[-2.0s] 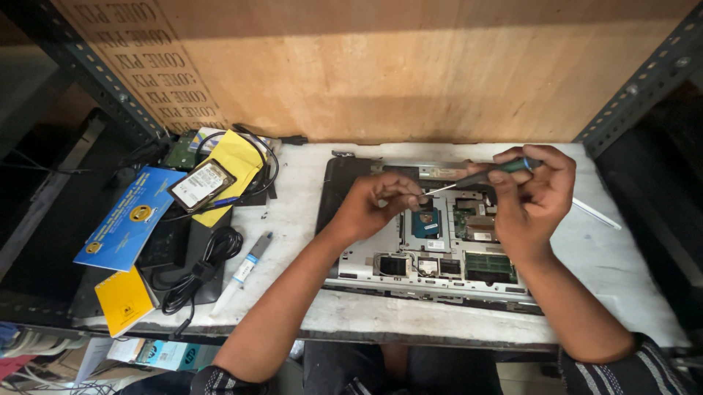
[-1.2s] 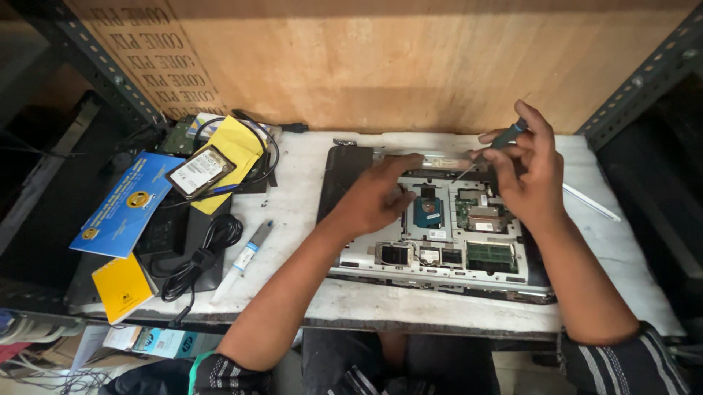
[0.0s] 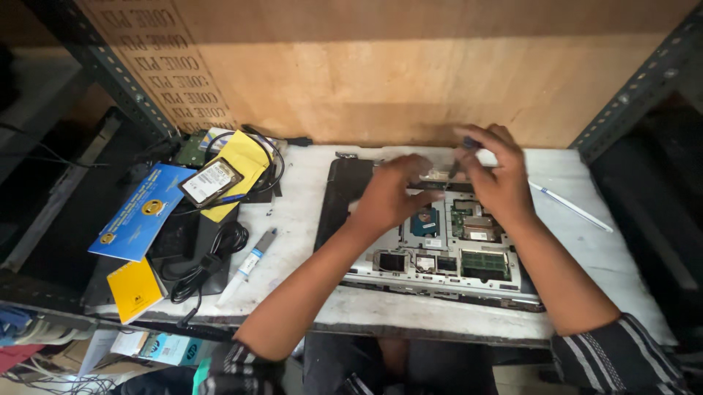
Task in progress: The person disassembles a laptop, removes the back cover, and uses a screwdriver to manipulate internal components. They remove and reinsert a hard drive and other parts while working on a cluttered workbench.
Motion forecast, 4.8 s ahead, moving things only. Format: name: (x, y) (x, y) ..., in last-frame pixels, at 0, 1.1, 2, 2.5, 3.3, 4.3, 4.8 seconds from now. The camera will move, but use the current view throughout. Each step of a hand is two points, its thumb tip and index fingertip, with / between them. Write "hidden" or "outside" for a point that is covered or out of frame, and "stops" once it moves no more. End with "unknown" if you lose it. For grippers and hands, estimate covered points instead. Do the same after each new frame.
green and black screwdriver: (461, 157) (469, 160) (472, 163) (483, 156) (467, 163) stops
left hand: (440, 196)/(430, 171) (463, 180)/(457, 172) (415, 195)/(430, 187) (439, 194)/(438, 189) (437, 199)/(434, 194) (431, 196)/(438, 195) (431, 197)/(437, 195)
right hand: (461, 153)/(461, 127) (473, 147)/(478, 121) (481, 149)/(487, 125) (491, 142)/(503, 119) (472, 164)/(478, 128) (466, 163)/(471, 127) (465, 163)/(472, 126)

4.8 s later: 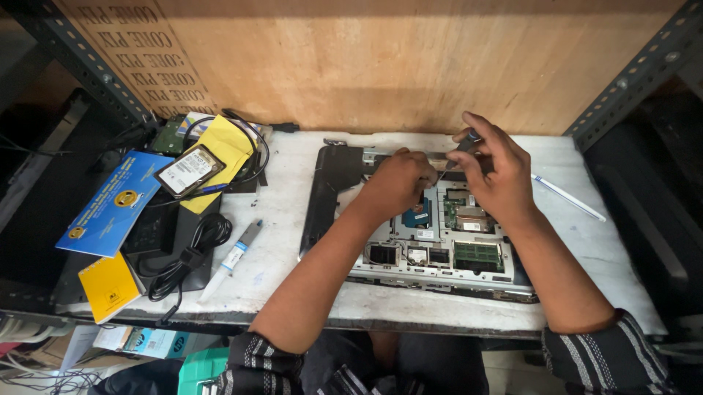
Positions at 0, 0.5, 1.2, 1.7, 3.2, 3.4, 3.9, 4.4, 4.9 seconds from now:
green and black screwdriver: (458, 154) (455, 151) (453, 144) (458, 145) (446, 148) (440, 154) (443, 157) (450, 154) (437, 163)
left hand: (422, 188)/(428, 186) (424, 189)/(427, 187) (450, 160)/(458, 141) (434, 169)/(451, 157) (285, 179)/(279, 177) (244, 199)/(243, 199) (244, 201)/(246, 200) (241, 198)/(242, 198) (343, 189)/(347, 183)
right hand: (458, 152)/(466, 113) (455, 148)/(460, 108) (456, 144)/(459, 109) (457, 142)/(461, 109) (447, 153)/(446, 119) (445, 151)/(444, 118) (443, 156)/(447, 118) (448, 154)/(455, 119) (446, 158)/(478, 136)

